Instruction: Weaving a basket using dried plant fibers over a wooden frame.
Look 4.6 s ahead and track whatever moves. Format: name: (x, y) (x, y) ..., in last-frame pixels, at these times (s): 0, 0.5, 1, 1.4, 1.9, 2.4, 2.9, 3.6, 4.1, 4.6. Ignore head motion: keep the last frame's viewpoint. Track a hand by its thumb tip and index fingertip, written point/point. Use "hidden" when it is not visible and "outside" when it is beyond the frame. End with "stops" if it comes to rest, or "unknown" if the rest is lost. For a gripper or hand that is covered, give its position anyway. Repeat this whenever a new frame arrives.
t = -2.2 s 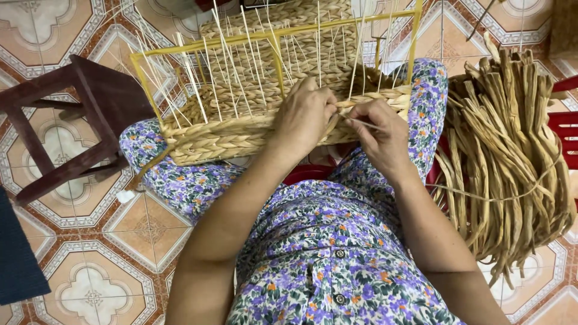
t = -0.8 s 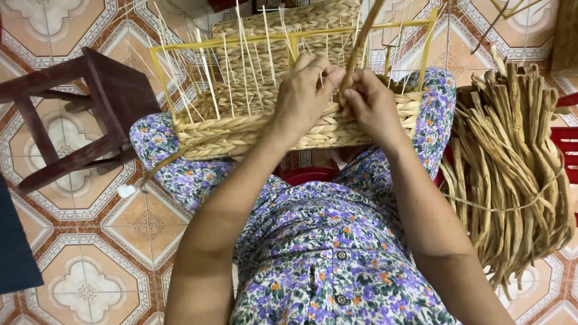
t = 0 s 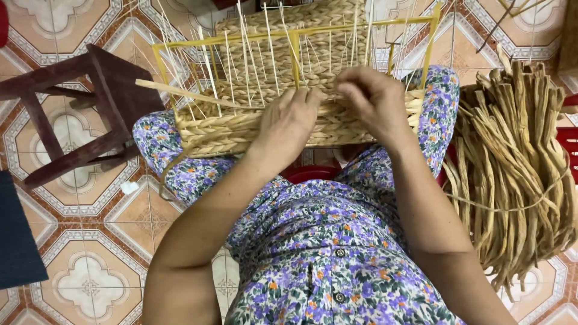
dried tan fiber strand: (221, 101) (246, 78) (208, 73) (215, 115) (220, 117) (243, 45) (309, 19) (222, 118) (216, 119) (217, 60)
left hand: (304, 109)/(311, 97) (310, 106)/(306, 116) (316, 83)/(328, 60) (300, 112)/(287, 75) (274, 124)/(298, 103) (301, 109)/(294, 98) (295, 78)/(291, 51) (233, 125)/(231, 142) (289, 113)/(286, 101) (279, 93)/(284, 93)
right hand: (345, 81)/(347, 77) (323, 100)/(330, 93) (320, 101)/(321, 95) (312, 111)/(310, 103) (332, 83)/(333, 81) (303, 98)/(308, 93) (302, 90)/(304, 95) (341, 88)/(335, 83) (298, 110)/(292, 88) (293, 101)/(296, 103)

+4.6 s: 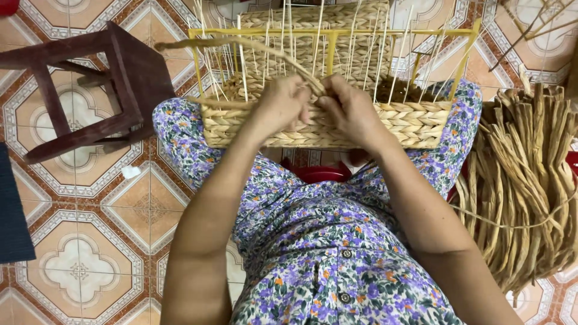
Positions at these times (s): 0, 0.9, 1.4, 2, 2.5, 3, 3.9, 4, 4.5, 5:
partly woven basket on yellow frame: (328, 99) (330, 98) (329, 102) (331, 97) (334, 100) (345, 102) (344, 94) (344, 94) (344, 94) (352, 97)
dried tan fiber strand: (257, 47) (233, 99) (308, 41) (244, 114) (262, 118) stops
long dried tan fiber strand: hidden hidden hidden hidden hidden hidden (554, 150) (573, 144) (349, 132) (365, 103)
left hand: (309, 89)/(312, 90) (274, 111)/(276, 101) (299, 84)/(294, 93) (241, 107)/(228, 101) (223, 110)/(217, 98) (260, 157)/(228, 108) (189, 150)/(179, 132) (244, 140)/(242, 121) (319, 118)/(327, 114) (165, 133)/(171, 120)
right hand: (321, 99)/(324, 101) (298, 111)/(295, 95) (307, 95)/(307, 95) (309, 101)/(302, 93) (456, 103)/(458, 91) (474, 110)/(479, 97) (558, 159)/(559, 156) (576, 150)/(576, 147) (398, 165)/(395, 147) (376, 114)/(371, 104)

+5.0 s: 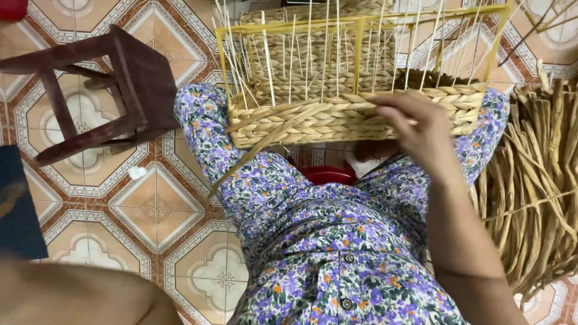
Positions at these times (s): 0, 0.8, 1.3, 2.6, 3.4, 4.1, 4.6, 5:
long dried tan fiber strand: (370, 97) (270, 122) (250, 132) (210, 68) (219, 115) (254, 28) (251, 110) (226, 115)
left hand: (170, 130)/(176, 116) (324, 114)/(320, 104) (318, 116)/(307, 93) (274, 62)/(290, 44) (267, 120)/(268, 111) (279, 65)/(294, 74) (245, 116)/(241, 118) (268, 119)/(260, 110)
right hand: (381, 109)/(376, 98) (340, 126)/(344, 123) (321, 84)/(327, 86) (311, 90)/(308, 88) (294, 104)/(294, 97) (299, 88)/(299, 91) (294, 87)/(298, 89) (292, 88)/(290, 85)

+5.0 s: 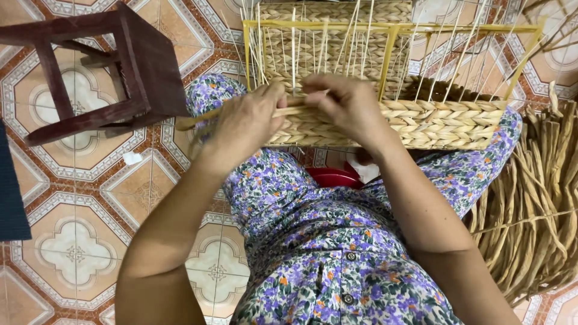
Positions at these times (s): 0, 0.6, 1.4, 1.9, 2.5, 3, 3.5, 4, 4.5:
long dried tan fiber strand: (244, 110) (275, 45) (240, 105) (251, 115) (213, 58) (223, 20) (246, 111) (239, 116) (233, 51)
left hand: (285, 118)/(278, 109) (289, 82)/(294, 85) (279, 107)/(246, 54) (278, 132)/(271, 109) (271, 98)/(260, 107) (271, 78)/(279, 89) (250, 116)/(235, 116) (261, 116)/(255, 111) (260, 96)/(261, 94)
right hand: (314, 90)/(311, 86) (307, 95)/(310, 92) (297, 98)/(296, 95) (301, 84)/(298, 73) (285, 95)/(288, 94) (291, 88)/(288, 88) (283, 86)/(284, 91) (273, 103)/(272, 88) (275, 93)/(276, 92)

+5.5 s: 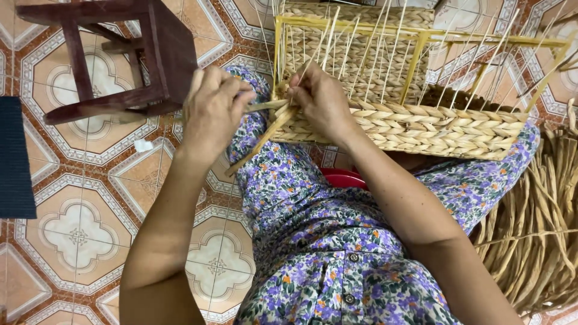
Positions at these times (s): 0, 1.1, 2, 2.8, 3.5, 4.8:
long dried tan fiber strand: (264, 138) (259, 31) (263, 49) (221, 91) (205, 62) (220, 91)
left hand: (254, 98)/(247, 96) (266, 90)/(266, 84) (255, 70)/(259, 72) (265, 148)/(264, 134) (254, 96)/(254, 97) (264, 89)/(270, 82)
right hand: (295, 88)/(295, 89) (283, 84)/(291, 74) (313, 145)/(304, 140) (282, 90)/(278, 82) (242, 85)/(251, 80) (288, 80)/(285, 59)

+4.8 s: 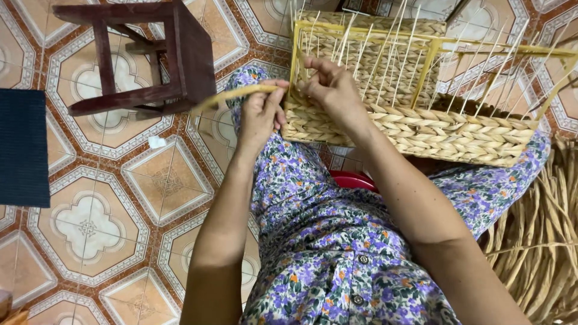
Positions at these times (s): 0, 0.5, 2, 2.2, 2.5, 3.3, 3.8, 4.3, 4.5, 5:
long dried tan fiber strand: (239, 91) (250, 120) (313, 158) (313, 159) (355, 102) (360, 128) (354, 122) (362, 132) (346, 133) (346, 133)
left hand: (282, 92)/(288, 85) (276, 96)/(288, 89) (304, 83)/(314, 82) (307, 82)/(314, 81) (315, 96)/(319, 95) (323, 89)/(334, 91) (299, 72)/(302, 71) (316, 84)/(320, 76) (290, 75)/(293, 69) (278, 88)/(277, 84)
right hand: (306, 84)/(305, 64) (332, 125)/(328, 125) (364, 108)/(369, 103) (327, 134)/(305, 133) (362, 82)/(352, 84) (355, 111)/(366, 94) (378, 110)/(385, 105) (416, 163)/(415, 149) (566, 159)/(565, 153) (531, 195)/(545, 190)

